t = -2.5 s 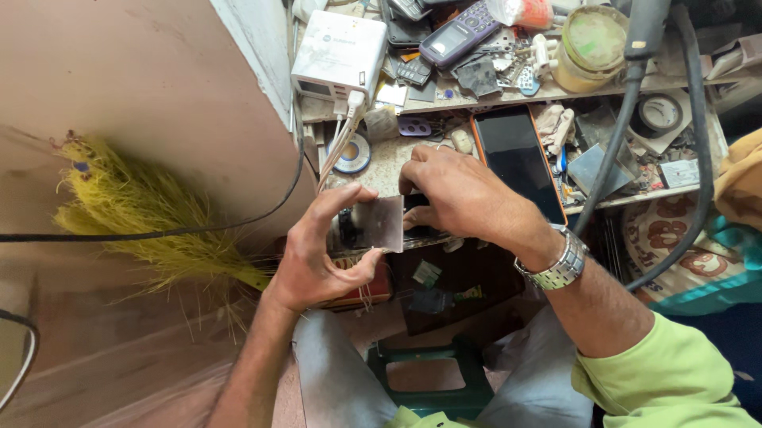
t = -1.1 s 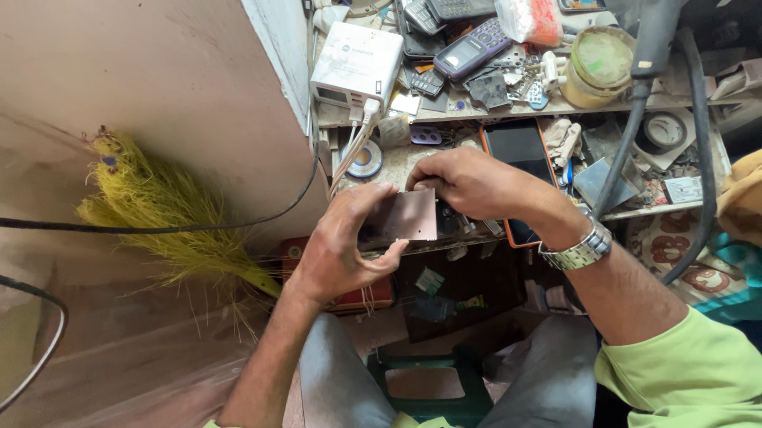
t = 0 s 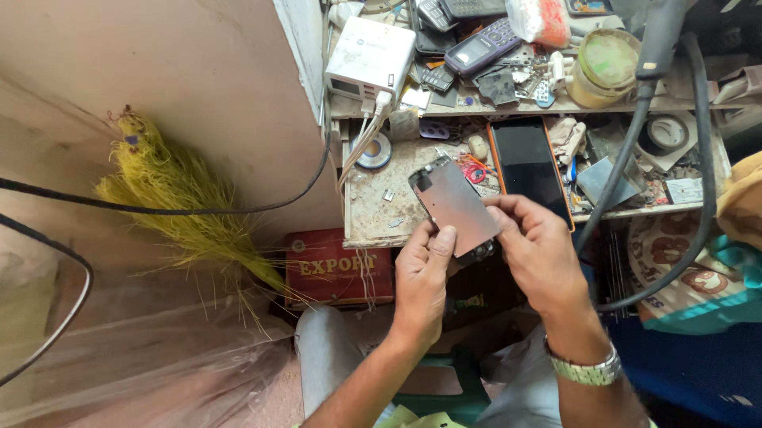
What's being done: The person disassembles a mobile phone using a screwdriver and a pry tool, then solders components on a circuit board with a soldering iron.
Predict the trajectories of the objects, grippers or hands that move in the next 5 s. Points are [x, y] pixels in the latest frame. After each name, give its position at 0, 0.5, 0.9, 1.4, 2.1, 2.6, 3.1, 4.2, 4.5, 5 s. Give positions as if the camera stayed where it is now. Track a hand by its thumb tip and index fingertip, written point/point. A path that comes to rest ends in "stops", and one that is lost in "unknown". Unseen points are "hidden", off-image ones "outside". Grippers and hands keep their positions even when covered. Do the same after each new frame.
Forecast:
phone screen assembly with metal backplate: [454, 208] [453, 215] [377, 243] [325, 264] [330, 266] [332, 266] [333, 266] [328, 268] [327, 267] [358, 276]
left hand: [446, 227]/[460, 218] [442, 234]/[454, 224] [366, 263]/[376, 244] [315, 284]/[309, 235] [318, 272]/[310, 232] [322, 271]/[313, 231] [323, 271]/[313, 231] [318, 274]/[310, 233] [318, 274]/[310, 233] [349, 284]/[340, 243]
right hand: [490, 211]/[478, 206] [500, 217]/[484, 213] [464, 231]/[460, 220] [401, 225]/[402, 217] [384, 218]/[384, 208] [378, 211]/[384, 205] [382, 212]/[387, 205] [381, 209]/[386, 201] [377, 211]/[385, 204] [423, 233]/[426, 241]

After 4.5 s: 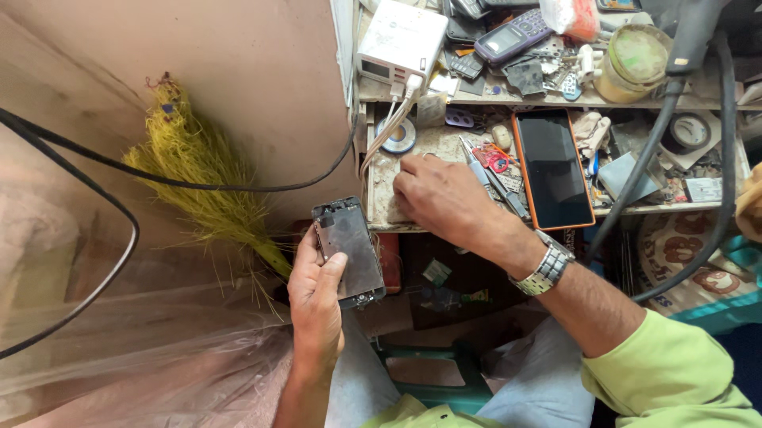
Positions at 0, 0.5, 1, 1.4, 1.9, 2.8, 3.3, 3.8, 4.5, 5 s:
phone screen assembly with metal backplate: [349, 251] [379, 261] [468, 308] [524, 314] [596, 312] [673, 366] [658, 352] [645, 348] [608, 284] [600, 320]
small silver screwdriver: [476, 168] [476, 168] [476, 168] [476, 168] [476, 168] [477, 162] [427, 171] hidden hidden hidden
left hand: [341, 256]/[334, 216] [371, 268]/[363, 228] [463, 320]/[417, 260] [504, 329]/[462, 255] unknown
right hand: [401, 199]/[409, 192] [449, 221]/[450, 230] [493, 324]/[489, 326] [554, 304]/[542, 311] [643, 298]/[635, 313] [733, 364]/[713, 364] [712, 352]/[695, 348] [688, 337]/[683, 346] [663, 287]/[655, 295] [642, 276]/[643, 301]

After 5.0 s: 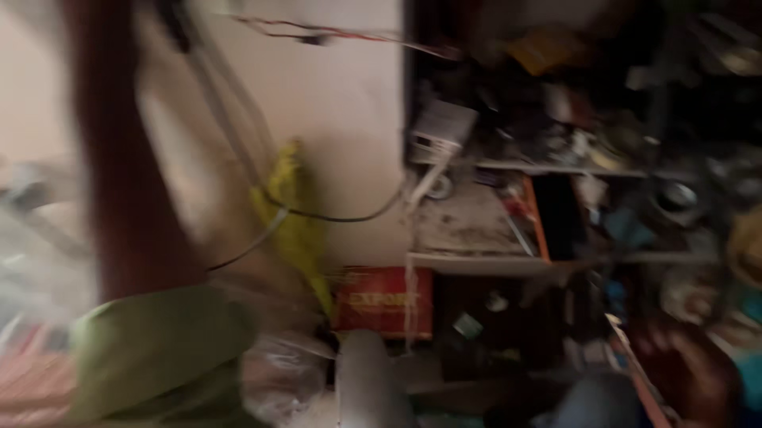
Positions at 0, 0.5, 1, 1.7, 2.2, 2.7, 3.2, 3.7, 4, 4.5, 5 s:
phone screen assembly with metal backplate: [637, 374] [727, 425] outside [751, 412] outside outside outside outside [329, 387] [337, 292] [354, 369]
smartphone with orange case: [557, 216] [557, 216] [618, 212] [563, 235] [434, 422] outside outside outside outside outside outside
left hand: [159, 1]/[154, 16] [618, 250]/[578, 226] [654, 228]/[593, 171] [565, 206]/[561, 211] [416, 400]/[428, 393] outside outside outside outside outside outside
right hand: [680, 332]/[682, 359] outside outside outside outside outside outside outside [296, 359]/[314, 369] [332, 264]/[339, 276] [332, 339]/[341, 346]

